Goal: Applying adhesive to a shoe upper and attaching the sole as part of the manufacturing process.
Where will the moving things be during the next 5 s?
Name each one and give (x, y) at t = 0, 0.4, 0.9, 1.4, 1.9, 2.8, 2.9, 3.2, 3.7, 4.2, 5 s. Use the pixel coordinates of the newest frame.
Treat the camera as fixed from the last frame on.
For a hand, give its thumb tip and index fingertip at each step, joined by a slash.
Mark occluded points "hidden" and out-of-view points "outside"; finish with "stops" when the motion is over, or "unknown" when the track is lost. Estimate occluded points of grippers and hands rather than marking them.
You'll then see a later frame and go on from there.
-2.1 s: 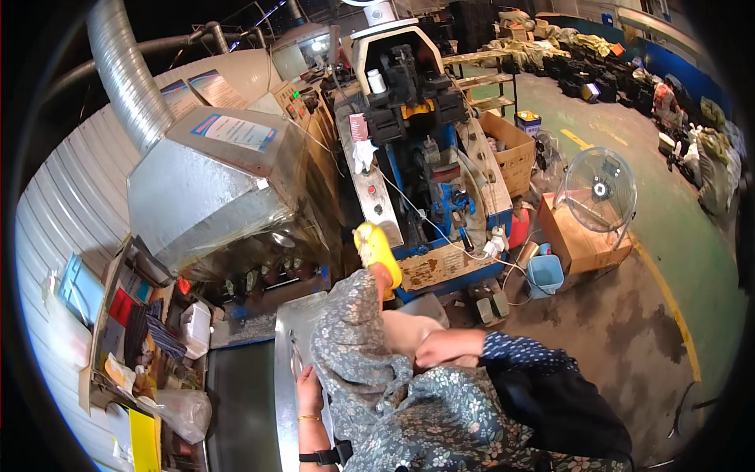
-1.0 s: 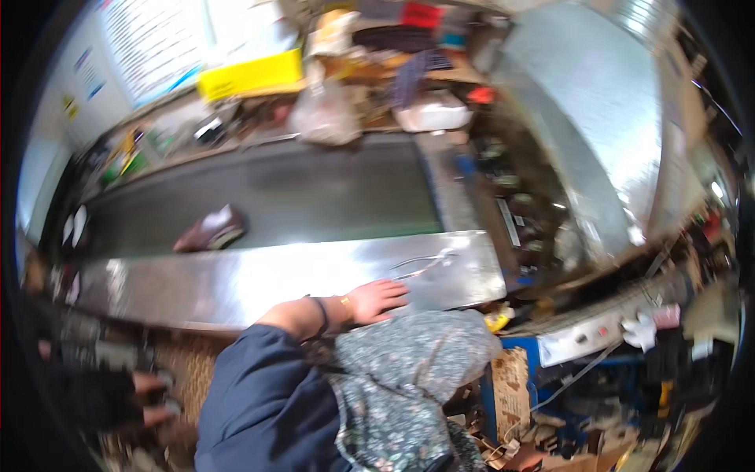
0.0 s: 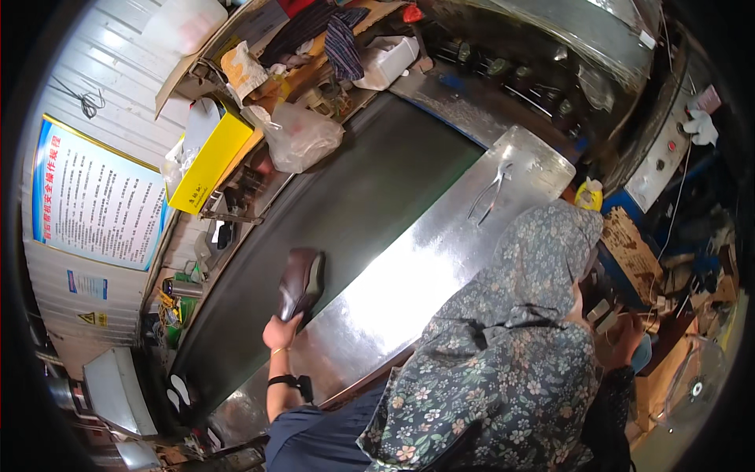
brown leather shoe on a last: (301, 283) (329, 245) (603, 357) (577, 294) (569, 304) (559, 298) (560, 296) (558, 280) (562, 292) (565, 303) (564, 289)
left hand: (302, 315)/(282, 320) (321, 269)/(329, 266) (561, 298)/(562, 224) (564, 237)/(565, 207) (556, 256)/(552, 224) (522, 216)/(536, 218) (520, 218)/(534, 218) (522, 237)/(500, 244) (509, 282)/(497, 280) (558, 210)/(563, 213) (559, 233)/(562, 220)
right hand: (626, 315)/(625, 311) (604, 256)/(603, 247) (592, 269)/(596, 243) (571, 279)/(576, 265) (559, 275)/(567, 268) (545, 293)/(565, 256) (548, 289)/(565, 255) (534, 278)/(564, 247) (545, 286)/(577, 256) (581, 220)/(554, 206) (569, 235)/(560, 220)

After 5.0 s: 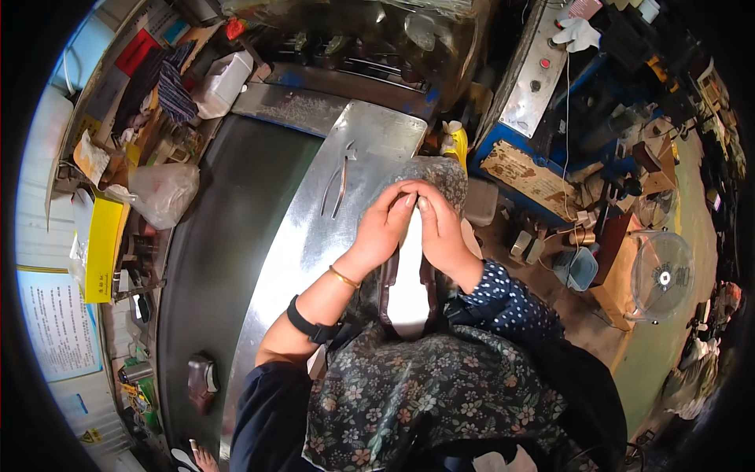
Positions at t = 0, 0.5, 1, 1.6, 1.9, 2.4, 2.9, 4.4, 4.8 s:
brown leather shoe on a last: (408, 271) (439, 278) (453, 278) (413, 174) (395, 133) (371, 82) stops
brown leather shoe on a last: (202, 382) (202, 382) (202, 382) (202, 382) (195, 375) (197, 359) (199, 350) (446, 283) (433, 262)
left hand: (409, 204)/(413, 189) (476, 267)/(464, 195) (359, 245)/(364, 236) (244, 340)/(233, 337) (197, 372)/(205, 376) (194, 367)/(196, 366) (208, 390)/(205, 388) (410, 207)/(414, 189) (419, 205)/(412, 177)
right hand: (420, 203)/(404, 191) (484, 193)/(451, 179) (536, 295)/(518, 265) (381, 135)/(376, 130) (424, 230)/(419, 223) (421, 233)/(413, 225) (418, 231)/(411, 223) (422, 247)/(417, 204) (469, 237)/(460, 251)

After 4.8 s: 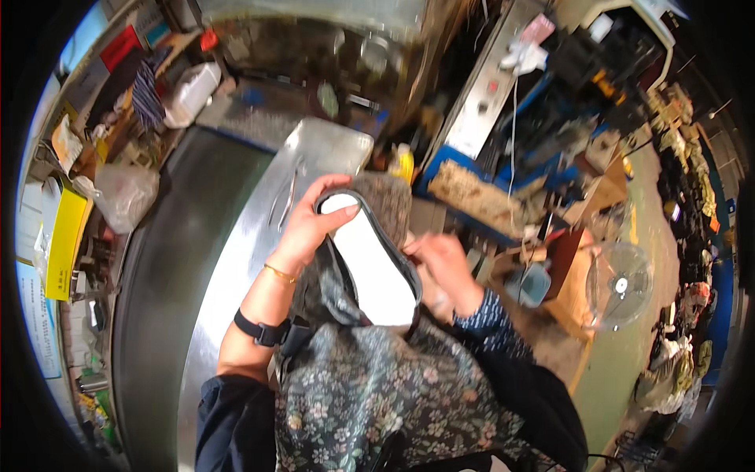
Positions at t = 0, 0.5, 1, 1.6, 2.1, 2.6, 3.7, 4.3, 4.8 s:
brown leather shoe on a last: (368, 260) (366, 270) (344, 255) (340, 268) (333, 340) (340, 293) (405, 303) (394, 318) (388, 308)
metal lasting pliers: (285, 192) (285, 192) (285, 192) (285, 192) (292, 197) (292, 133) (423, 313) (443, 296) (324, 169)
left hand: (358, 210)/(353, 185) (361, 215)/(351, 194) (328, 219)/(320, 225) (286, 232)/(315, 224) (394, 337)/(397, 307) (374, 306)/(393, 280) (419, 281)/(417, 297) (418, 316)/(394, 292) (359, 336)/(376, 296)
right hand: (407, 243)/(399, 257) (377, 245)/(384, 227) (357, 264)/(372, 224) (373, 278)/(372, 230) (273, 205)/(289, 200) (296, 171)/(301, 180) (425, 336)/(436, 325) (447, 323)/(451, 333) (338, 209)/(344, 197)

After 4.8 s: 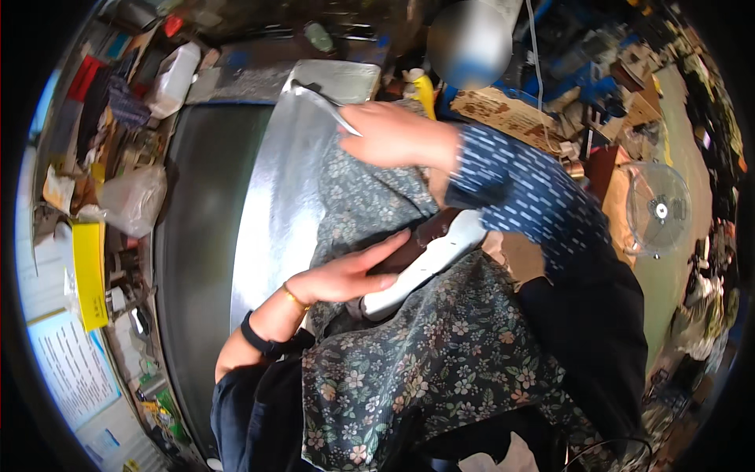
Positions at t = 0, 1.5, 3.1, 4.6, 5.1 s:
brown leather shoe on a last: (419, 262) (340, 203) (410, 27) (326, 13) (326, 13)
metal lasting pliers: (324, 105) (269, 162) stops
left hand: (394, 285)/(408, 236) (365, 144)/(368, 122) (325, 184)/(320, 164) (321, 182)/(316, 163) (314, 186)/(316, 164)
right hand: (348, 145)/(353, 130) (368, 136)/(354, 135) (477, 74)/(472, 57) (566, 139)/(572, 140) (561, 137)/(565, 147)

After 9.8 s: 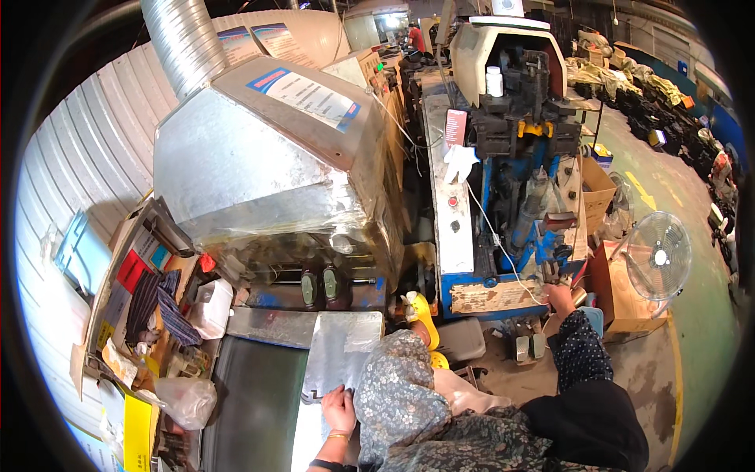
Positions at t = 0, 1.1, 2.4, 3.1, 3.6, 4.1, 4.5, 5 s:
left hand: (352, 396)/(347, 388) (463, 387)/(463, 372) stops

